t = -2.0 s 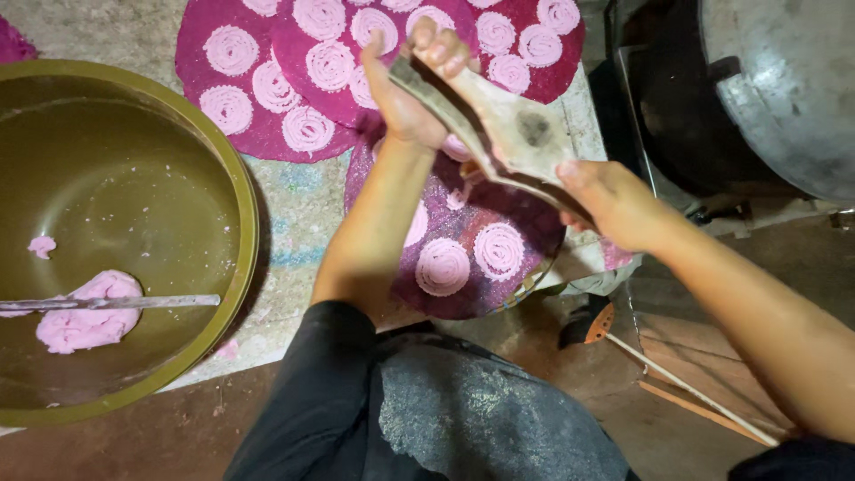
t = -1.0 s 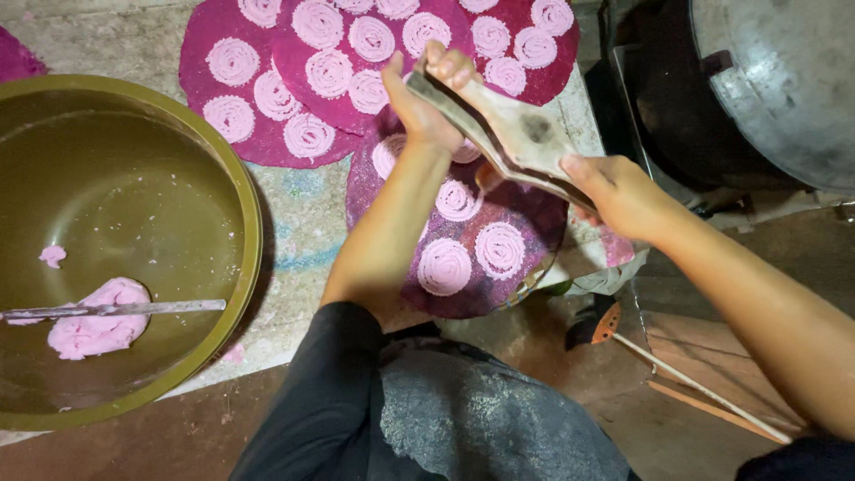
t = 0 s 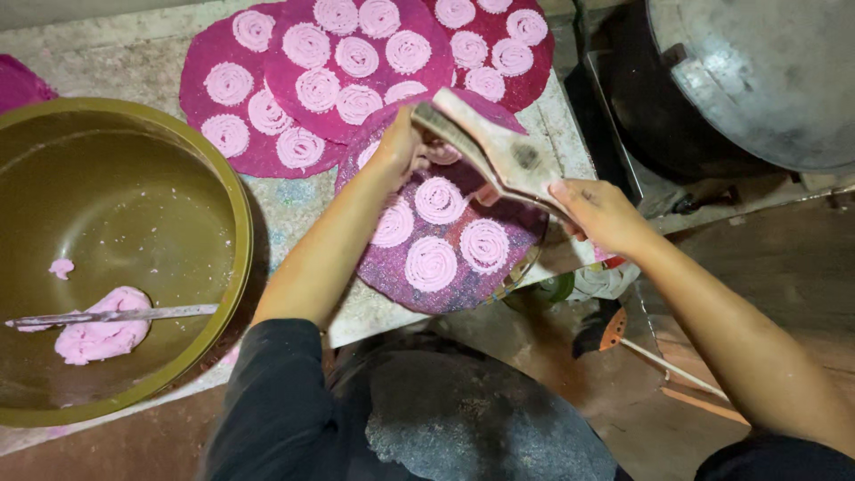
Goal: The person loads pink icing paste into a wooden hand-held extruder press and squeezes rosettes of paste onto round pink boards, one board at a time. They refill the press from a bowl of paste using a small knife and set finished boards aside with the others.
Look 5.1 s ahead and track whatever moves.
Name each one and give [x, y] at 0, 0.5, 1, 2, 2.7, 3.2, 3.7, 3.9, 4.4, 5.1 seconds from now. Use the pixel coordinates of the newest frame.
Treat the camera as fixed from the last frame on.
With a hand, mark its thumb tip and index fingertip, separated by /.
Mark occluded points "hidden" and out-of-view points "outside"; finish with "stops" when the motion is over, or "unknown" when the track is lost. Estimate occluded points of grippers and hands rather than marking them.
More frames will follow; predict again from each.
wooden extruder press: [510, 160] [520, 129] [567, 151] [318, 450] outside outside outside outside outside outside
small knife: [115, 315] [115, 315] [115, 315] [115, 315] [115, 315] [122, 258] [102, 304] [103, 330] [12, 259] outside
lump of pink paste: [104, 329] [104, 329] [104, 329] [104, 329] [104, 329] [104, 329] [83, 313] [57, 322] outside outside
left hand: [416, 89]/[457, 113] [479, 163]/[479, 140] [433, 161]/[441, 152] [284, 470]/[276, 416] outside outside outside outside outside outside
right hand: [557, 186]/[565, 222] [552, 153]/[542, 189] [599, 189]/[564, 213] [398, 450]/[398, 407] [47, 313]/[33, 277] [126, 251]/[130, 250] [117, 311]/[129, 309] [122, 338]/[94, 324] outside/[12, 266] outside

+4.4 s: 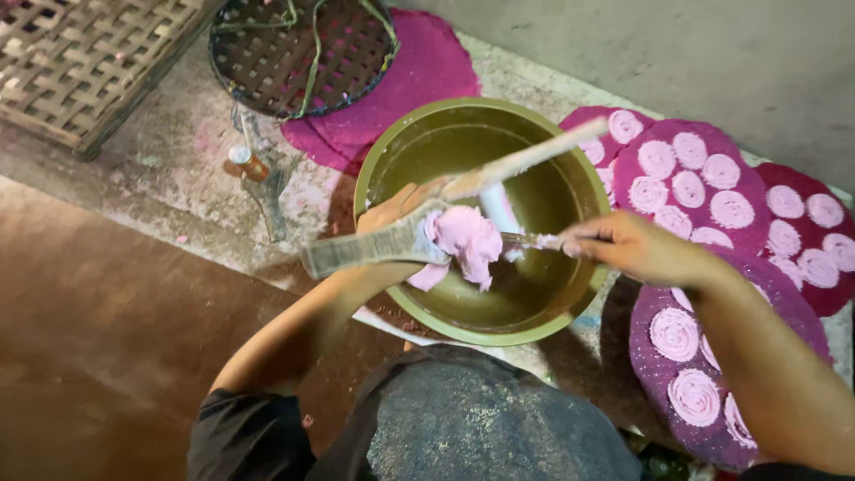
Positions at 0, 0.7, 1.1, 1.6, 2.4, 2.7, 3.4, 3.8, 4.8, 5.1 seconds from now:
wooden extruder press: [434, 224] [439, 207] [432, 205] [413, 166] [439, 204] [444, 211] [421, 155] [351, 120] [299, 205] [278, 246]
small knife: [532, 240] [480, 224] [483, 213] [507, 201] [492, 204] [483, 227] [502, 196] [460, 249] [477, 296] [477, 296]
lump of pink paste: [462, 240] [427, 266] stops
left hand: [438, 239]/[442, 191] [444, 222]/[451, 186] [440, 232]/[432, 167] [429, 189]/[426, 160] [452, 202]/[455, 166] [450, 216]/[454, 189] [439, 178]/[428, 142] [379, 151]/[362, 131] [331, 236]/[306, 207] [313, 273]/[284, 236]
right hand: [560, 251]/[543, 249] [527, 238]/[522, 226] [549, 235]/[548, 224] [565, 228]/[584, 222] [562, 225]/[561, 212] [511, 248]/[506, 234] [509, 227]/[498, 201] [478, 269]/[469, 261] [444, 178]/[432, 171] [418, 210]/[415, 210]

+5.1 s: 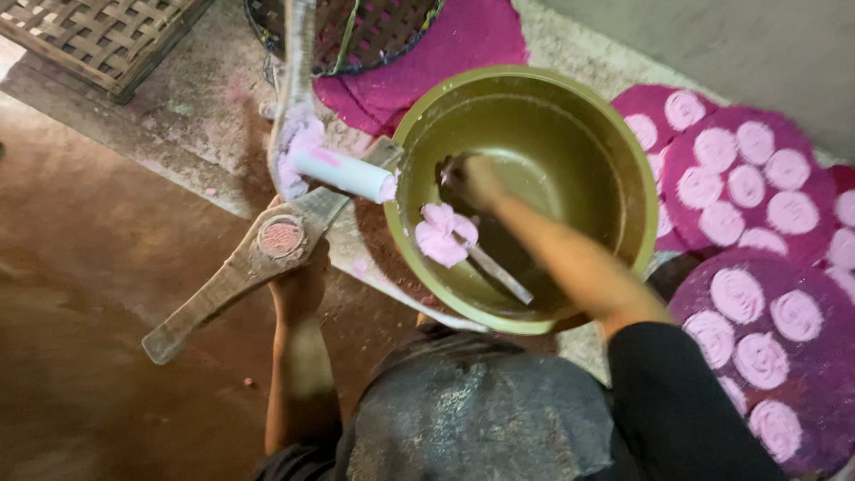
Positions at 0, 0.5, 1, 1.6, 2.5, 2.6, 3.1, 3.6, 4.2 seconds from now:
wooden extruder press: [291, 207] [401, 204] [851, 471] outside outside outside outside outside outside
round purple mesh board: [765, 355] [765, 355] [765, 355] [765, 355] [754, 352] [764, 356] [837, 376] stops
left hand: [324, 238]/[298, 197] [413, 249]/[415, 235] [745, 467]/[750, 426] outside [723, 273]/[727, 248] [767, 278]/[774, 236] outside outside outside
right hand: [440, 182]/[437, 182] [470, 208]/[457, 186] outside outside outside outside outside outside outside

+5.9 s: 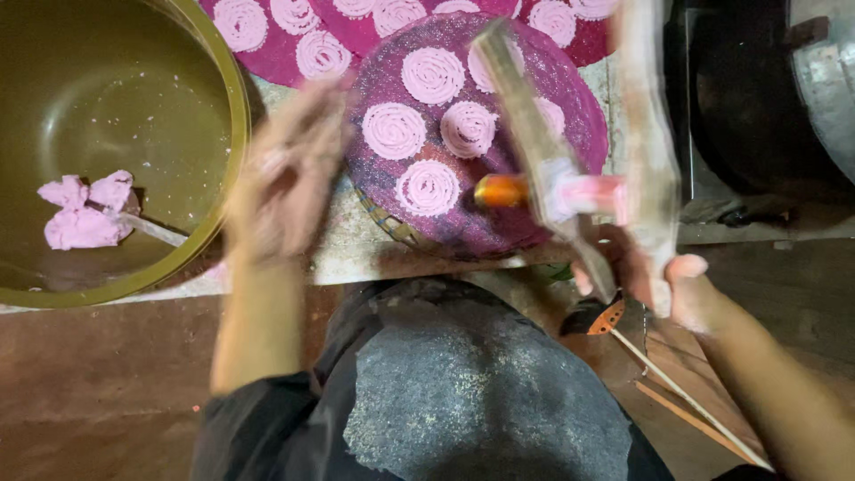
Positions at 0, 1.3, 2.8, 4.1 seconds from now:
wooden extruder press: [594, 194] [546, 196] [556, 166] [644, 189]
left hand: [285, 154]/[320, 91] [423, 60]/[451, 71] [446, 12]/[481, 32] [441, 205]/[463, 186]
right hand: [706, 269]/[583, 233] [610, 238]/[577, 285] [614, 210]/[592, 249] [703, 264]/[605, 223]

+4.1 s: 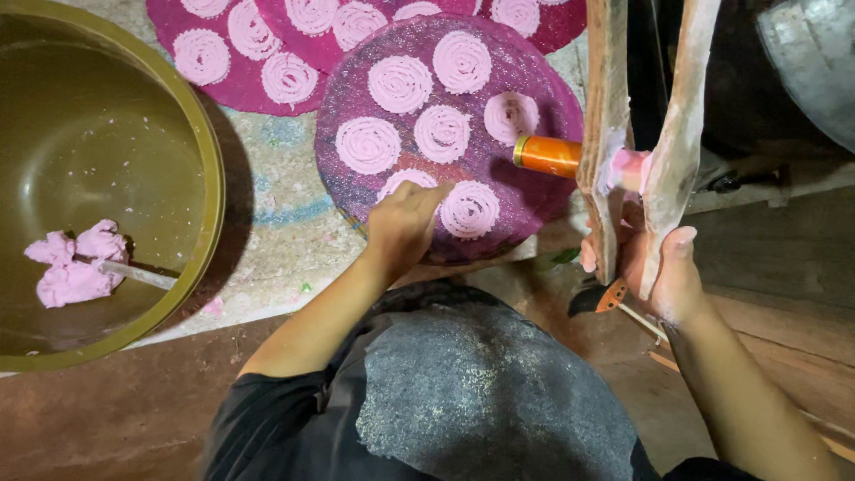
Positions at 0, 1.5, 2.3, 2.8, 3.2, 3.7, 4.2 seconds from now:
wooden extruder press: [631, 167] [613, 140] [586, 149] [572, 141] [623, 135] [651, 134] [660, 214]
left hand: [429, 207]/[447, 185] [484, 12]/[527, 39] [462, 20]/[500, 44] [456, 11]/[490, 37] outside/[563, 21] [563, 157]/[568, 128] [498, 155]/[508, 149]
right hand: [699, 238]/[596, 205] [668, 183]/[647, 232] [633, 190]/[626, 252] [613, 183]/[612, 239] [664, 179]/[641, 223] [671, 179]/[647, 209] [666, 259]/[615, 250]

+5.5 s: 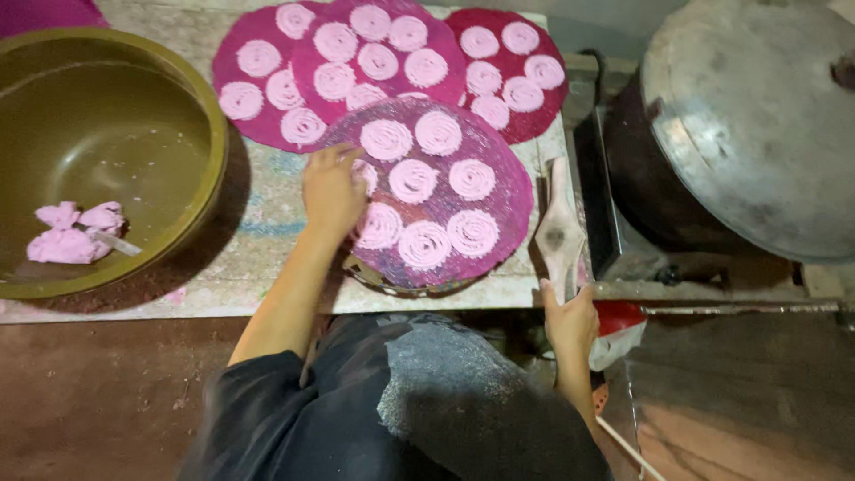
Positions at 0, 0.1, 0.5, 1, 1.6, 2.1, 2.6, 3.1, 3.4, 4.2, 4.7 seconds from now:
wooden extruder press: [561, 234] [554, 225] [541, 226] [535, 224] [535, 224] [535, 224] [535, 224] [558, 240] [555, 237] [280, 295] [27, 331]
round purple mesh board: [425, 191] [426, 189] [424, 197] [433, 204] [381, 80] [254, 29] [244, 52] stops
left hand: [360, 178]/[361, 148] [327, 181]/[316, 148] [321, 188]/[313, 165] [328, 181]/[335, 158] [263, 30]/[274, 0] outside outside [334, 231]/[295, 185] [376, 230]/[329, 206] [318, 331]/[334, 315] [89, 297]/[108, 291]
right hand: [543, 281]/[580, 288] [537, 273]/[582, 271] [529, 242]/[546, 223] [516, 205]/[528, 202] [457, 31]/[460, 32] outside [362, 56]/[367, 43] [539, 256]/[576, 246] [533, 265]/[580, 250] [347, 318]/[336, 258] [61, 330]/[132, 322]

